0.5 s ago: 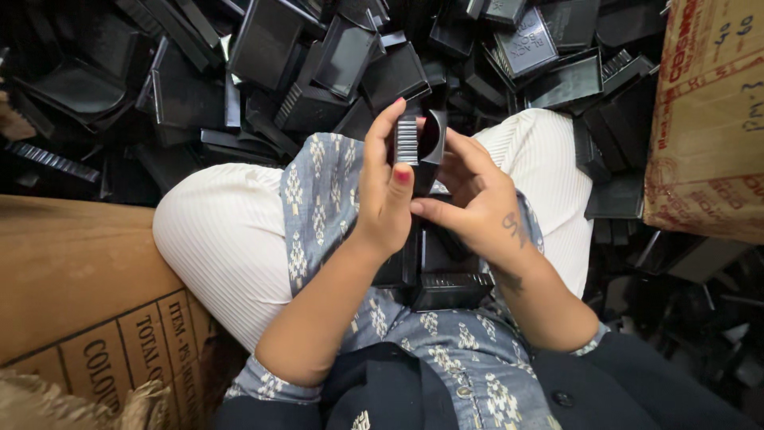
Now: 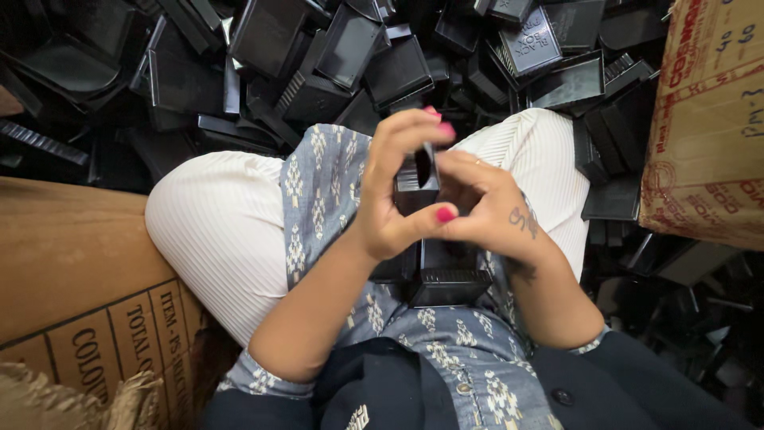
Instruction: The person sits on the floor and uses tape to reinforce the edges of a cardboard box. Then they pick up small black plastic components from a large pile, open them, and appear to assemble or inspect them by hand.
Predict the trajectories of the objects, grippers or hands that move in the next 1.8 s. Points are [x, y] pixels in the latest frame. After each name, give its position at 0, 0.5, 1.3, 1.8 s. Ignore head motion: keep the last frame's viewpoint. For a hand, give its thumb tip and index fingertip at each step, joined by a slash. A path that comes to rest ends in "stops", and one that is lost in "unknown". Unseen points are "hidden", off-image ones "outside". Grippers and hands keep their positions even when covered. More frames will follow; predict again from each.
black plastic case with ribbed edge: [418, 179] [408, 227] [440, 215] [440, 215]
small black plastic case: [399, 72] [399, 72] [395, 86] [403, 102]
left hand: [442, 210]/[432, 140] [387, 171]/[391, 184] [390, 111]/[368, 91] [408, 131]/[380, 93]
right hand: [428, 236]/[422, 174] [430, 253]/[403, 182] [400, 113]/[398, 34] [402, 156]/[407, 95]

